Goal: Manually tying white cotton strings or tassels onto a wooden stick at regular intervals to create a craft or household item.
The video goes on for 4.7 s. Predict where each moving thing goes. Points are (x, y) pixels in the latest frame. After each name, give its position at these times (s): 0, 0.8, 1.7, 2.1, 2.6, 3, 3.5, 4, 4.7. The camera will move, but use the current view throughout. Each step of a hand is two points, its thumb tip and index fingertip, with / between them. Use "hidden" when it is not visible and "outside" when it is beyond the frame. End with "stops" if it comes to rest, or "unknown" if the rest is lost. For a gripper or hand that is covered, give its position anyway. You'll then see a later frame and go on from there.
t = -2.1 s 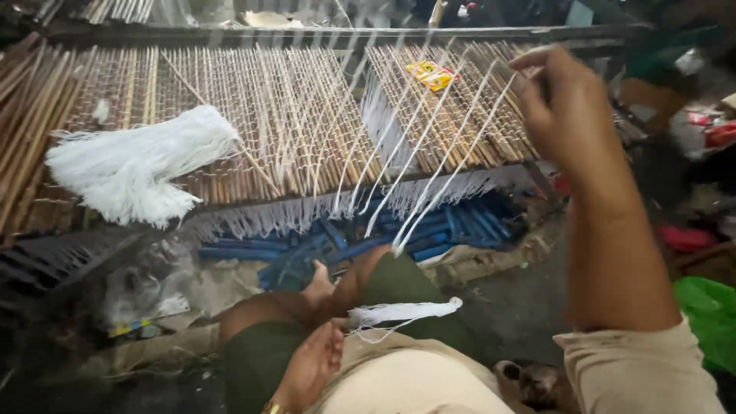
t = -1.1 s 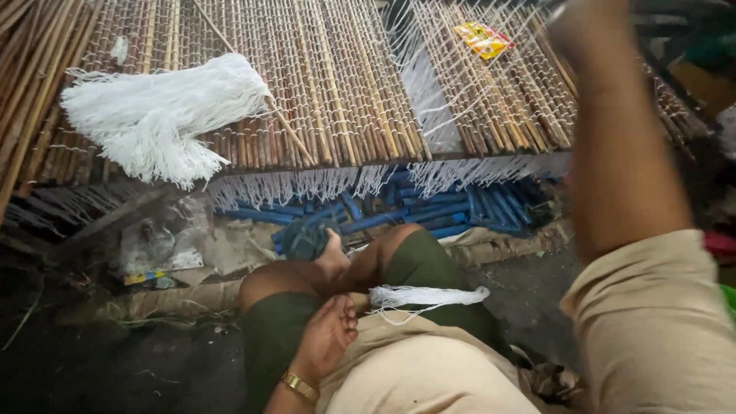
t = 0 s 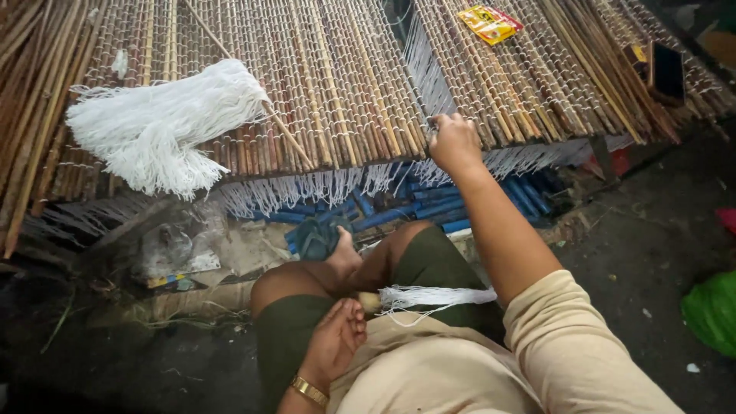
wooden stick fringed with white strings: (432, 48) (446, 71) stops
long pale wooden stick: hidden (617, 60) (650, 82) (575, 274) (506, 331) (517, 330) (487, 254) (300, 263) (314, 264)
small bundle of white cotton strings: (437, 297) (430, 303) (390, 228) (353, 250) (363, 265) (374, 267) (368, 277) (318, 285) (402, 278)
left hand: (350, 301)/(357, 308) (489, 320)/(477, 292) (396, 226)/(385, 196) (352, 255)/(352, 229) (362, 281)/(368, 250) (375, 280)/(367, 255) (355, 274)/(350, 267) (281, 261)/(275, 240) (377, 262)/(370, 237)
right hand: (433, 139)/(433, 120) (624, 124)/(620, 117) (614, 151)/(611, 145) (473, 221)/(479, 227) (442, 308)/(433, 297) (424, 296)/(430, 298) (438, 254)/(434, 247) (493, 257)/(498, 246) (414, 252)/(398, 242)

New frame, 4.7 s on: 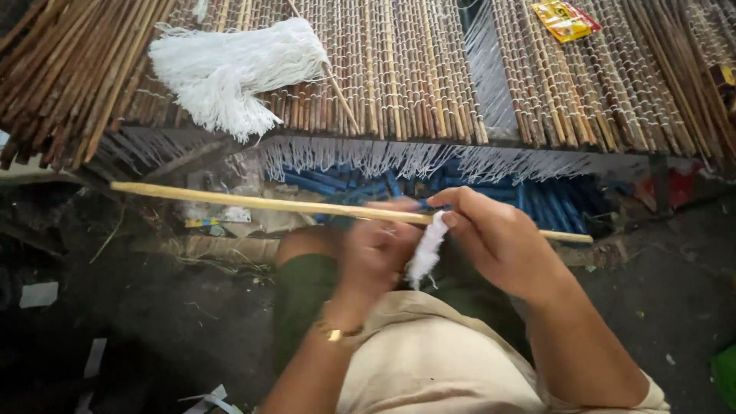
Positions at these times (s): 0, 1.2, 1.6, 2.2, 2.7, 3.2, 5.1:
long pale wooden stick: (351, 212) (348, 211) (361, 212) (356, 204) (385, 211) (385, 210) (432, 140)
small bundle of white cotton strings: (428, 247) (435, 240) (428, 240) (428, 239) (423, 246) (424, 245) (484, 203)
left hand: (408, 224)/(406, 200) (429, 241)/(438, 234) (418, 239)/(432, 235) (430, 242)/(423, 234) (375, 225)/(381, 233) (362, 221)/(365, 228) (386, 211)/(394, 205)
right hand: (447, 217)/(433, 206) (432, 234)/(443, 231) (439, 230)/(436, 226) (453, 217)/(439, 224) (455, 223)/(454, 218) (458, 225)/(458, 222) (530, 168)/(532, 160)

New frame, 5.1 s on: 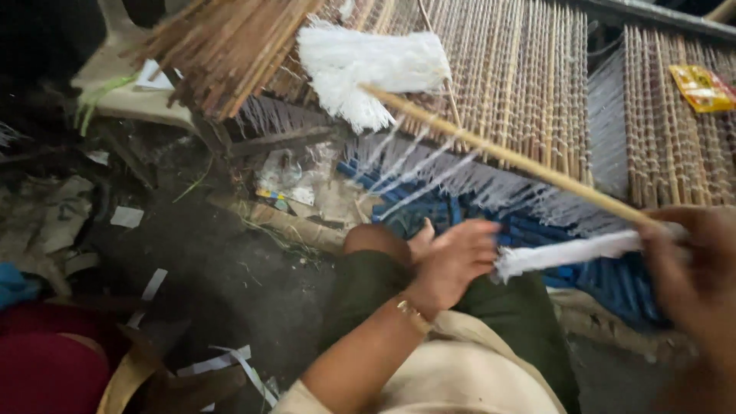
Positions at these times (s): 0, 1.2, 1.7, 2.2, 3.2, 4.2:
long pale wooden stick: (541, 173) (402, 170) (393, 154) (391, 155) (400, 165) (433, 176)
small bundle of white cotton strings: (581, 248) (532, 270) (533, 267) (540, 268) (530, 268) (524, 259)
left hand: (474, 229)/(481, 225) (510, 238)/(519, 244) (497, 231)/(508, 242) (544, 264)/(535, 258) (487, 235)/(475, 233) (396, 189)/(412, 178)
right hand: (648, 226)/(651, 219) (561, 261)/(567, 259) (572, 258)/(563, 261) (571, 261)/(564, 267) (573, 270)/(568, 258) (579, 257)/(578, 253)

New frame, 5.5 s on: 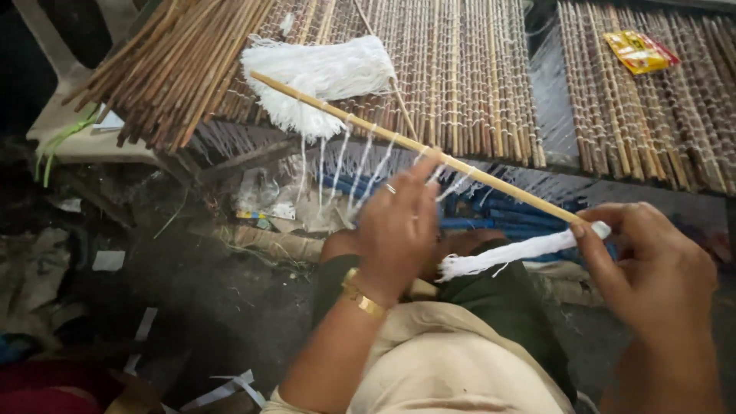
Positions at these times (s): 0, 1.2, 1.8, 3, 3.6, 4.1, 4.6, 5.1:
long pale wooden stick: (437, 156) (332, 148) (320, 148) (330, 145) (334, 144) (332, 141) (338, 133) (325, 146)
small bundle of white cotton strings: (523, 250) (505, 251) (517, 249) (512, 253) (515, 254) (511, 254) stops
left hand: (434, 188)/(441, 161) (494, 233)/(500, 230) (507, 251)/(508, 246) (515, 256)/(514, 247) (494, 239)/(504, 238) (508, 241)/(506, 245) (508, 239)/(503, 247) (503, 243)/(505, 243)
right hand: (581, 226)/(585, 220) (537, 238)/(532, 237) (520, 236)/(522, 235) (527, 233)/(524, 237) (542, 228)/(527, 235) (544, 231)/(529, 228) (530, 242)/(523, 229) (532, 242)/(524, 230)

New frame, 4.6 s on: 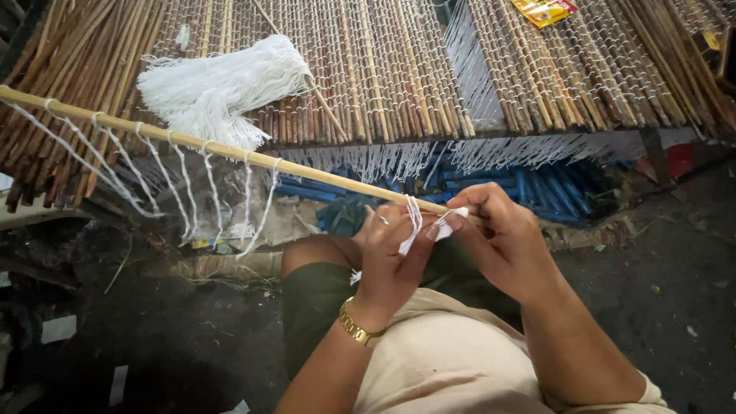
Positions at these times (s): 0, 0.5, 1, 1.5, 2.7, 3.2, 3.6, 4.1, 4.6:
long pale wooden stick: (241, 154) (230, 171) (233, 170) (232, 188) (291, 131) (235, 147) (220, 153) (223, 150) (226, 153)
small bundle of white cotton strings: (442, 229) (444, 232) (442, 234) (429, 243) (428, 225) (440, 216) (444, 221) (443, 227) (449, 226)
left hand: (437, 224)/(434, 233) (435, 228)/(438, 228) (420, 222)/(429, 224) (383, 213)/(395, 208) (317, 237)/(332, 251) (431, 221)/(434, 205) (427, 218)/(434, 219) (452, 231)/(442, 227) (442, 225)/(440, 218)
right hand: (461, 221)/(451, 210) (461, 221)/(451, 211) (467, 220)/(453, 218) (465, 221)/(459, 218) (489, 164)/(488, 163) (477, 190)/(459, 184) (461, 209)/(453, 200) (464, 203)/(447, 198) (461, 211)/(450, 208)

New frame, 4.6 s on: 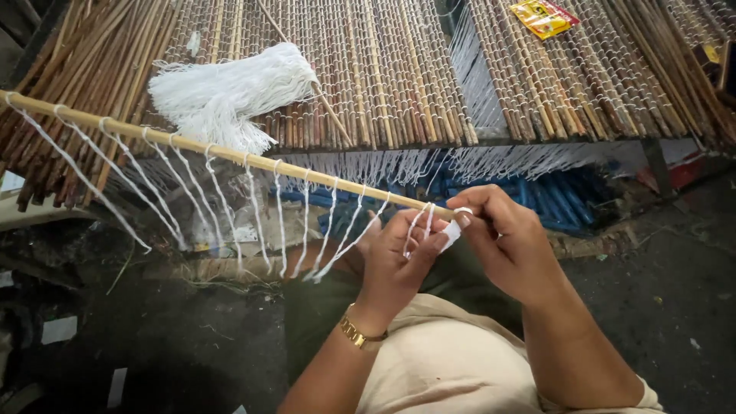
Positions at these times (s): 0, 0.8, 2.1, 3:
long pale wooden stick: (236, 156) (172, 214) (242, 174) (235, 183)
small bundle of white cotton strings: (452, 232) (458, 278) stops
left hand: (445, 231)/(443, 225) (307, 226)/(327, 223) (441, 240)/(443, 237) (418, 228)/(427, 245)
right hand: (464, 217)/(454, 215) (512, 279)/(510, 275) (461, 224)/(454, 213) (471, 229)/(443, 207)

